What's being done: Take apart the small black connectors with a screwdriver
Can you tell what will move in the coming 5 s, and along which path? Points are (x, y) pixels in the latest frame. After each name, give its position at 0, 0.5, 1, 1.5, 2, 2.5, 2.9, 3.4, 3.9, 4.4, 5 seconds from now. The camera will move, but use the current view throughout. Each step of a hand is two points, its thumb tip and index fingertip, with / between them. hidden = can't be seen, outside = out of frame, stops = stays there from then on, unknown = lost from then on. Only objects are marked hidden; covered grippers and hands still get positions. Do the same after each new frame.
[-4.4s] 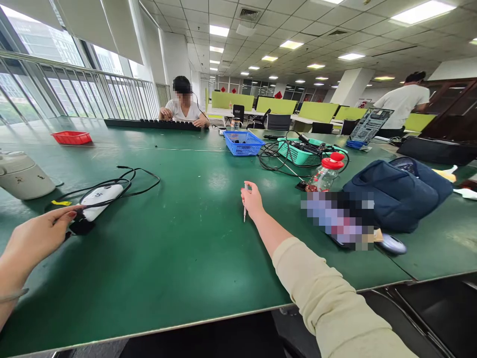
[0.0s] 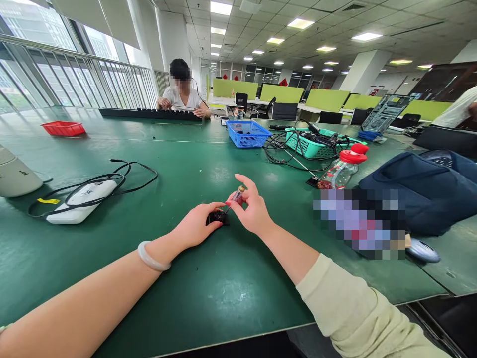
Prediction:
silver screwdriver: (235, 200) (244, 197) stops
right hand: (229, 202)/(232, 180) (246, 192)/(250, 179) (246, 191)/(249, 177) (244, 192)/(245, 177) (248, 191)/(249, 176) (243, 187)/(248, 175) (245, 185)/(251, 176) (244, 185)/(250, 180) (244, 186)/(250, 183) stops

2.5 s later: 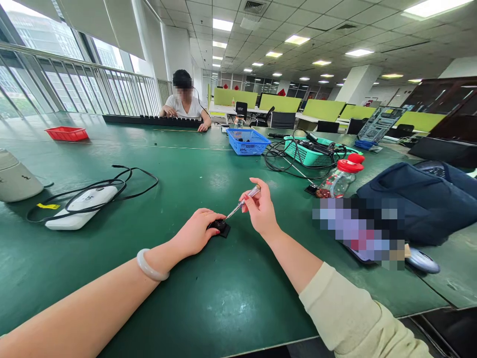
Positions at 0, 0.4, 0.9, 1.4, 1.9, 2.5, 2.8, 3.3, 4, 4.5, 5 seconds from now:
right hand: (244, 195)/(249, 183) (246, 193)/(252, 184) (245, 193)/(251, 187) (245, 194)/(251, 191) (244, 197)/(251, 187) (245, 197)/(250, 187) (246, 199)/(251, 189) (249, 201)/(252, 190) (244, 201)/(249, 195) (240, 197)/(243, 199) (241, 198)/(244, 200)

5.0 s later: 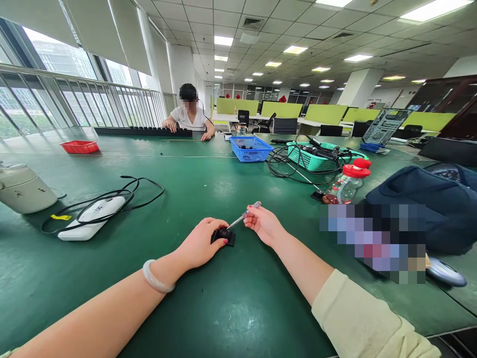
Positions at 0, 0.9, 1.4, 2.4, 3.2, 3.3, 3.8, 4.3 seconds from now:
silver screwdriver: (244, 216) (240, 220) (235, 228) (239, 218) (238, 216) (239, 217) (242, 214) (239, 219)
right hand: (246, 205)/(249, 207) (241, 208)/(244, 209) (234, 215)/(234, 214) (236, 221)/(232, 204) (237, 218)/(232, 202) (237, 218)/(234, 202) (240, 215)/(241, 199) (237, 221)/(233, 202)

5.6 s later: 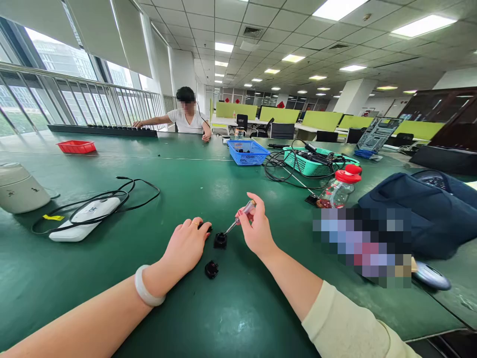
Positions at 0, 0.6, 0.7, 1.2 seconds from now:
square black connector body: (221, 241) (219, 245) (218, 249) (221, 259)
left hand: (207, 231)/(210, 226) (220, 245)/(223, 233) (227, 255)/(228, 234) (231, 263)/(233, 255)

